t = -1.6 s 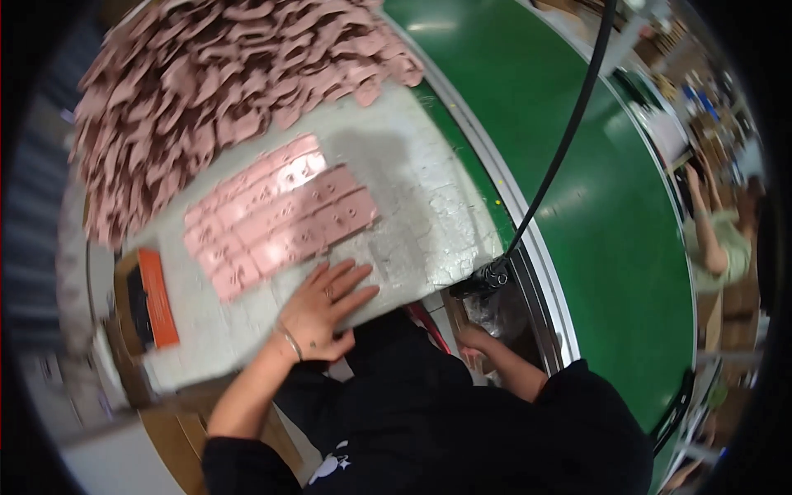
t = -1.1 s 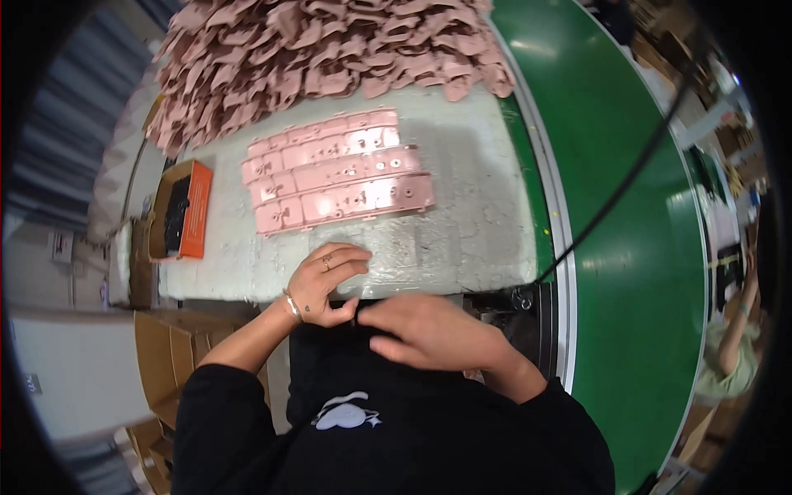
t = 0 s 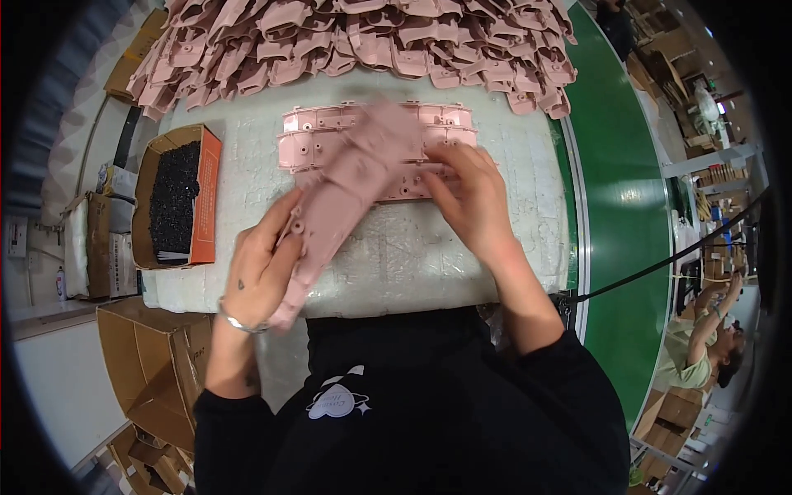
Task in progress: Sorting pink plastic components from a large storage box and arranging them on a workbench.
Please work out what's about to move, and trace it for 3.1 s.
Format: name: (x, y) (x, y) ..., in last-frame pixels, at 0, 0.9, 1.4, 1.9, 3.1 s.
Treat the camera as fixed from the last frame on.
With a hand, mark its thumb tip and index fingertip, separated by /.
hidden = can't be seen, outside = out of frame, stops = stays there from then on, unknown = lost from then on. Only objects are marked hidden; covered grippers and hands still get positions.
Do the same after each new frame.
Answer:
long pink plastic panel: (338, 204) (401, 258) (402, 279) (394, 284) (394, 284)
long pink plastic panel: (402, 183) (376, 210) (389, 241) (384, 244) (401, 241)
long pink plastic panel: (324, 150) (324, 150) (376, 155) (359, 167) (385, 210)
long pink plastic panel: (353, 119) (353, 119) (353, 119) (353, 119) (381, 163)
left hand: (298, 240)/(308, 200) (404, 280)/(414, 226) (401, 285)/(409, 233) (356, 148)/(368, 135) (315, 202)/(290, 163)
right hand: (425, 183)/(427, 164) (425, 298)/(401, 294) (391, 139)/(388, 123) (426, 221)/(417, 210) (477, 142)/(458, 139)

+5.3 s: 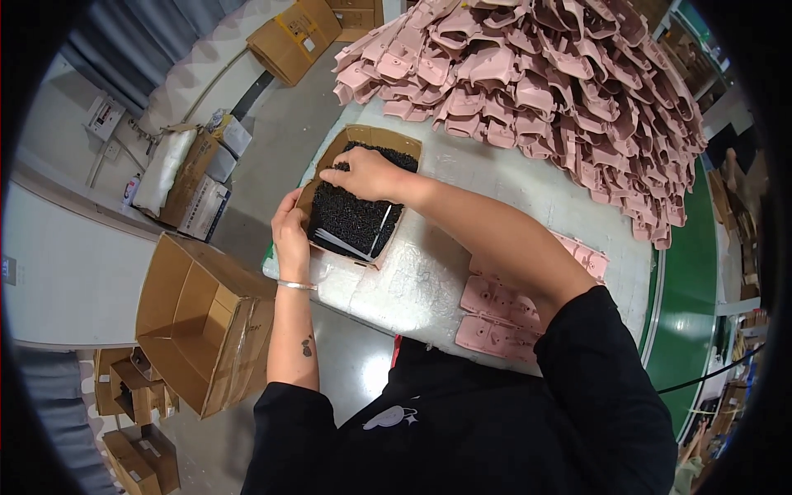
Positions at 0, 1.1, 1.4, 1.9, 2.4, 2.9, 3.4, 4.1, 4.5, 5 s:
orange cardboard box of screws: (359, 198) (335, 191) (328, 184) (332, 183) (359, 181) stops
handful of black screws: hidden (428, 147) (621, 247) (620, 306) (609, 302) (616, 313) stops
left hand: (299, 210)/(308, 187) (283, 204)/(286, 184) (271, 193)/(283, 176) (270, 193)/(264, 169) (398, 206)/(406, 180) (404, 217)/(410, 206) (409, 213)/(414, 196) (436, 223)/(433, 221) (583, 260)/(582, 258) (613, 281)/(616, 276)
right hand: (322, 175)/(335, 171) (428, 107)/(421, 125) (630, 219)/(621, 226) (640, 288)/(632, 290) (615, 305)/(616, 301) (658, 253)/(657, 250) (655, 254)/(654, 255) (627, 246)/(628, 239) (603, 263)/(601, 261) (618, 288)/(618, 277)

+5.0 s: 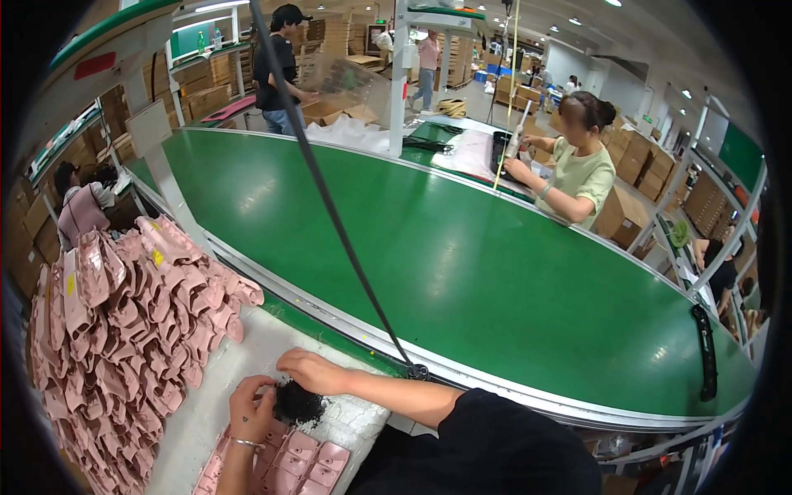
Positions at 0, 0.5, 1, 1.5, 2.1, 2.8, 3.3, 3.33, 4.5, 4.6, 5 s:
handful of black screws: hidden hidden hidden hidden hidden hidden hidden hidden outside outside (224, 406)
left hand: (275, 390)/(273, 381) (321, 371)/(307, 350) (294, 370)/(279, 343) (324, 397)/(312, 368) (302, 421)/(293, 393) unknown
right hand: (294, 368)/(283, 365) (382, 293)/(377, 285) (440, 367)/(432, 367) (455, 349)/(456, 348) (302, 388)/(301, 380) (211, 482)/(204, 478) outside outside outside outside (203, 387)/(211, 393)

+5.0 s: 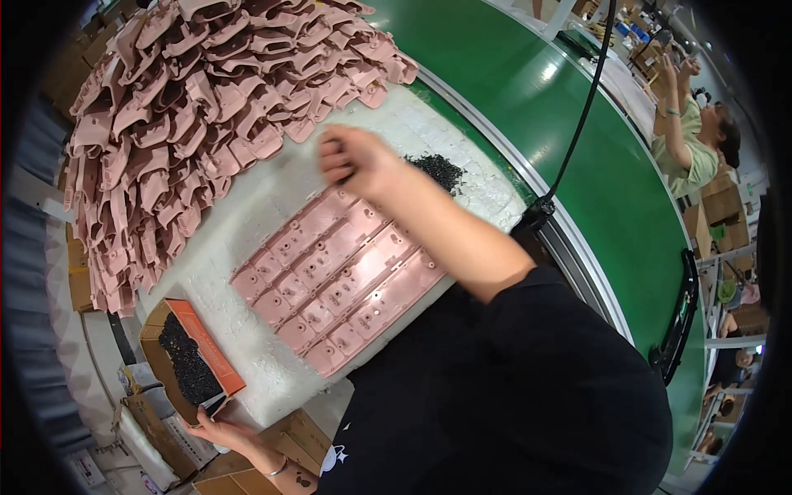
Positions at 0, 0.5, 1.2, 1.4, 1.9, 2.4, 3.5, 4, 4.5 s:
orange cardboard box of screws: (191, 361) (188, 361) (189, 364) (187, 351) (202, 342) (93, 411) hidden hidden hidden
handful of black screws: (340, 158) (438, 143) (433, 167) hidden hidden hidden hidden hidden hidden
left hand: (197, 407)/(180, 407) (194, 413)/(176, 413) (202, 416)/(195, 412) (206, 398)/(183, 400) (221, 391)/(215, 370) (124, 489)/(104, 438) unknown
right hand: (320, 132)/(330, 140) (434, 119)/(429, 131) (426, 126)/(405, 133) (365, 159)/(351, 159) (261, 364)/(240, 341) (146, 433)/(114, 397) unknown

